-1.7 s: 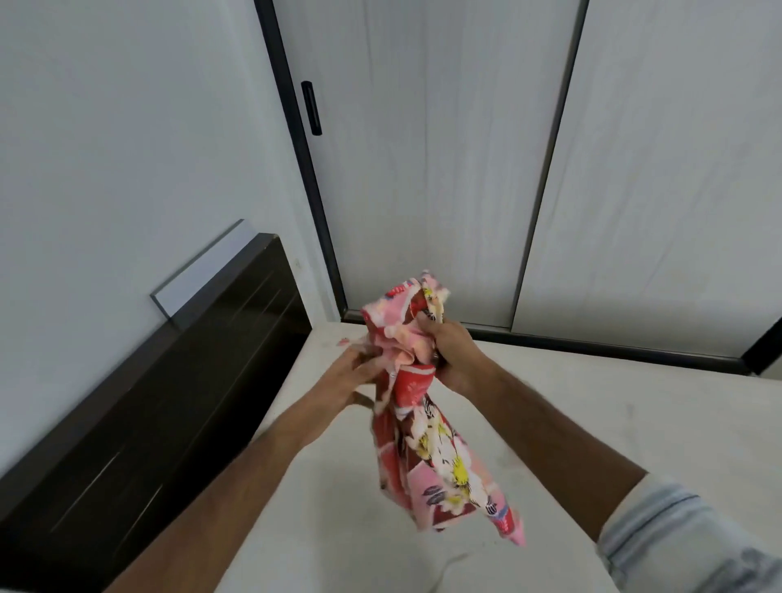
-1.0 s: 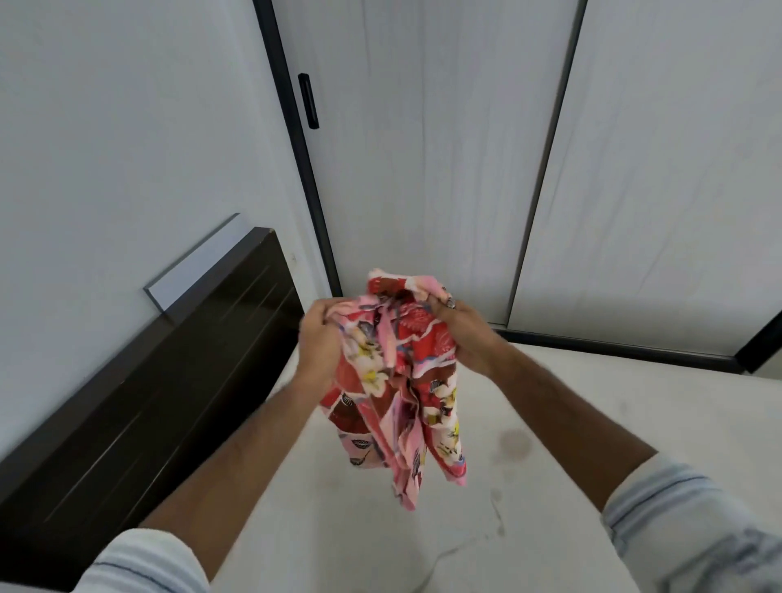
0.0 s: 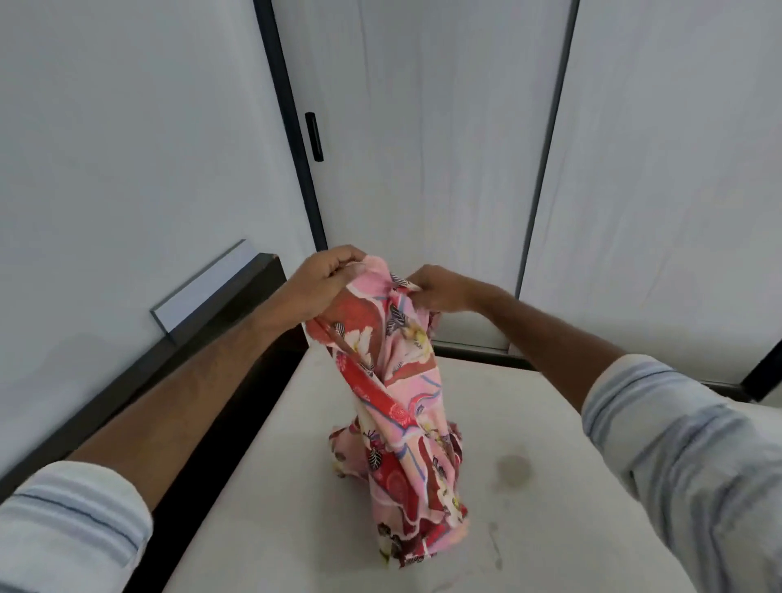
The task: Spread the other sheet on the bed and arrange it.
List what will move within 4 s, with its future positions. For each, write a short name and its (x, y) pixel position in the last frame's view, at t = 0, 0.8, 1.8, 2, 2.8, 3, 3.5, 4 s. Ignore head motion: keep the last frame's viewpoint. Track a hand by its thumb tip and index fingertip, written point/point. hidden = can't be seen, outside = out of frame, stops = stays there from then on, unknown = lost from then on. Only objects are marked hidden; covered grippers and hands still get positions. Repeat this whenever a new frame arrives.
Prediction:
pink and red floral bedsheet: (393, 410) (430, 333) (475, 353) (579, 363) (730, 358) outside outside (748, 470)
left hand: (364, 265)/(371, 265) (363, 158)/(377, 160) (467, 289)/(457, 288) (457, 286)/(462, 288) outside outside (755, 95)/outside (637, 209)/(635, 211)
right hand: (406, 300)/(414, 306) (470, 153)/(460, 162) outside outside outside unknown

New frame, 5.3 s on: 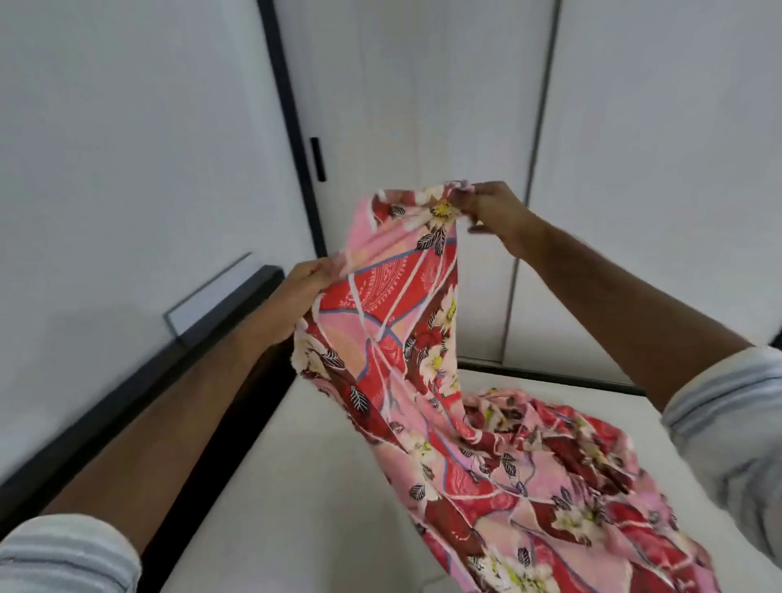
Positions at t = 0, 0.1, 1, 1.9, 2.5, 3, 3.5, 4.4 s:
pink and red floral bedsheet: (470, 459) (453, 461) (440, 355) (428, 404) (371, 470) (336, 461) (333, 473) (456, 488)
left hand: (354, 258)/(363, 275) (347, 318)/(342, 303) (317, 301)/(320, 320) (212, 368)/(223, 361) (197, 477)/(189, 442) (173, 476)/(174, 480) (246, 495)/(239, 470) (500, 587)/(508, 544)
right hand: (447, 195)/(450, 207) (423, 191)/(415, 199) outside (371, 136)/(396, 90) (330, 262)/(331, 245) (315, 330)/(314, 329) (312, 389)/(303, 373) (601, 586)/(619, 570)

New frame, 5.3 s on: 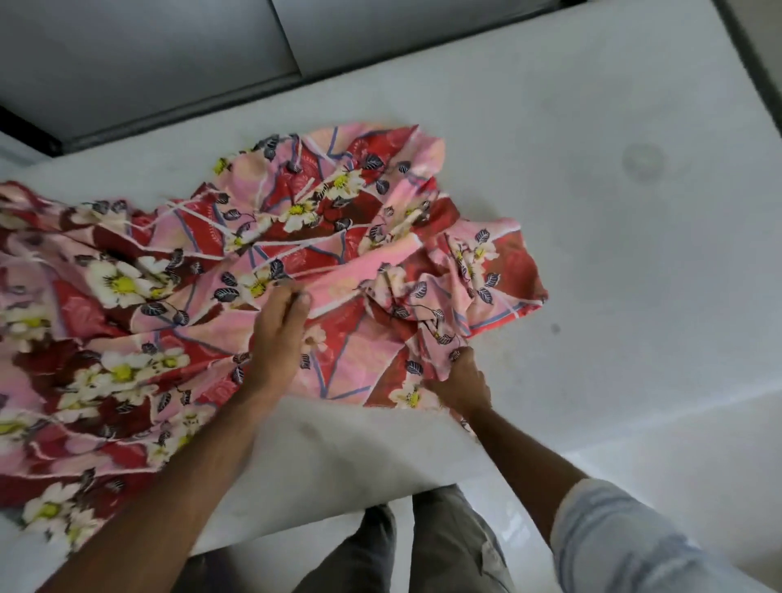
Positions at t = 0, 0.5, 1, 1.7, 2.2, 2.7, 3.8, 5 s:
pink and red floral bedsheet: (238, 312) outside (170, 331) (349, 258) (396, 154) (402, 200) (470, 254) (613, 247)
left hand: (309, 295)/(316, 299) outside unknown
right hand: (420, 379)/(456, 362) (714, 145)/(683, 113) (621, 430)/(604, 416) (538, 273)/(523, 257) outside outside (582, 247)/(566, 232) outside

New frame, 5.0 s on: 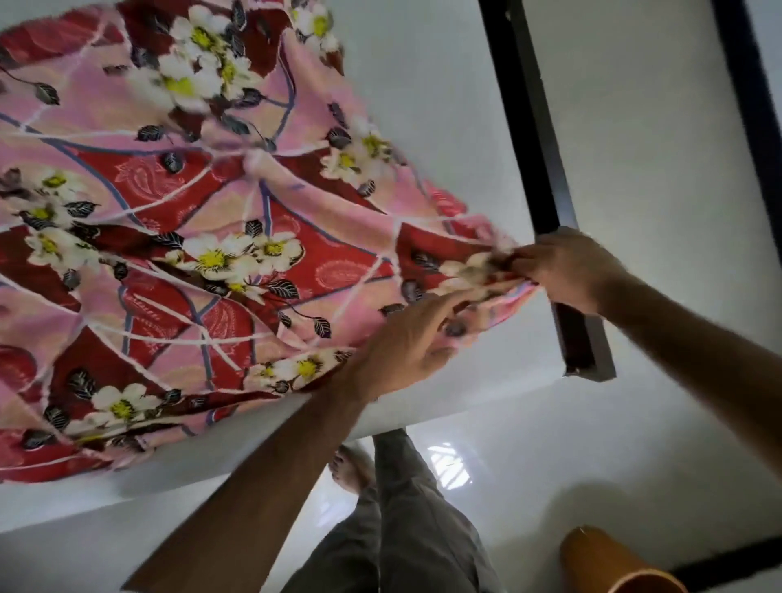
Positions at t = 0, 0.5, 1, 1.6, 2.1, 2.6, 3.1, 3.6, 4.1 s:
pink and red floral bedsheet: (171, 251) (209, 263) (158, 273) (15, 301) outside outside outside outside outside
left hand: (449, 351)/(463, 297) (308, 397)/(306, 364) (222, 458)/(208, 408) (84, 450)/(4, 431) outside outside outside outside outside
right hand: (557, 286)/(530, 283) (501, 358)/(467, 322) (419, 384)/(412, 373) (169, 424)/(161, 413) outside outside/(9, 501) outside outside outside

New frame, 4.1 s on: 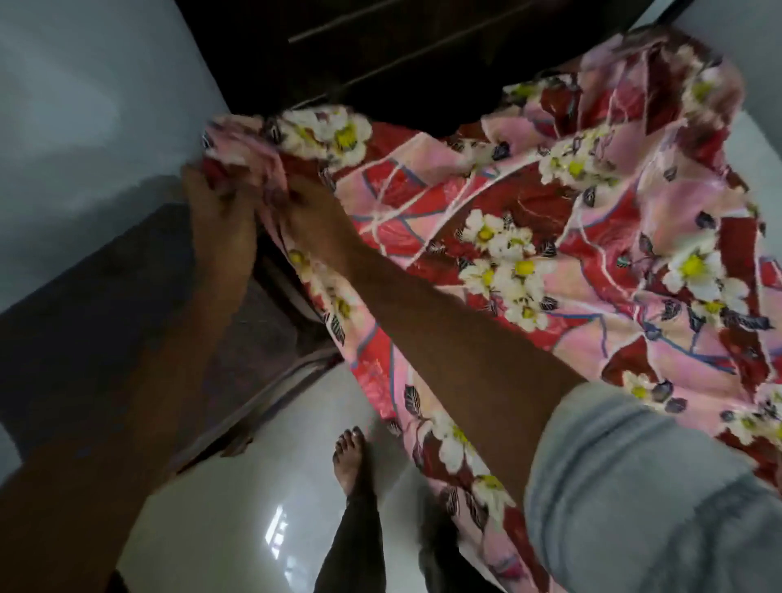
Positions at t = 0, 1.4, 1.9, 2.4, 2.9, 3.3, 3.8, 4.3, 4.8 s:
pink and red floral bedsheet: (574, 293) (658, 431) stops
left hand: (251, 187)/(231, 172) outside outside outside outside outside outside outside outside
right hand: (278, 199)/(276, 214) outside outside unknown

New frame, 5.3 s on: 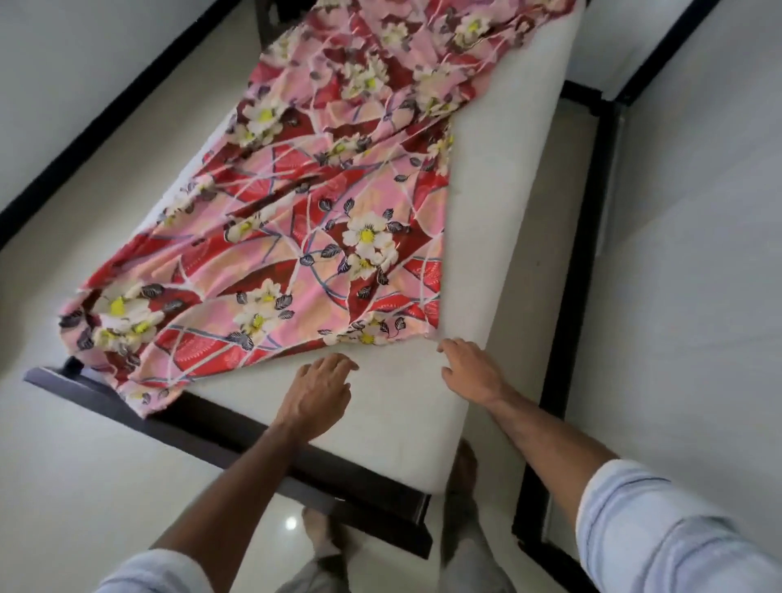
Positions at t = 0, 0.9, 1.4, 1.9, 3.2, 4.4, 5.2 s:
pink and red floral bedsheet: (312, 183) (379, 225) (384, 288) (402, 300) (322, 178) stops
left hand: (347, 386)/(356, 365) (458, 344)/(451, 339) (427, 441)/(443, 436) (438, 474)/(451, 490) (473, 396)/(471, 351) (572, 42)/(566, 20) (539, 28)/(529, 25)
right hand: (448, 371)/(442, 351) (490, 431)/(490, 426) (554, 450)/(540, 441) (577, 378)/(565, 385) (568, 405)/(571, 376) (640, 41)/(634, 25) (584, 3)/(571, 4)

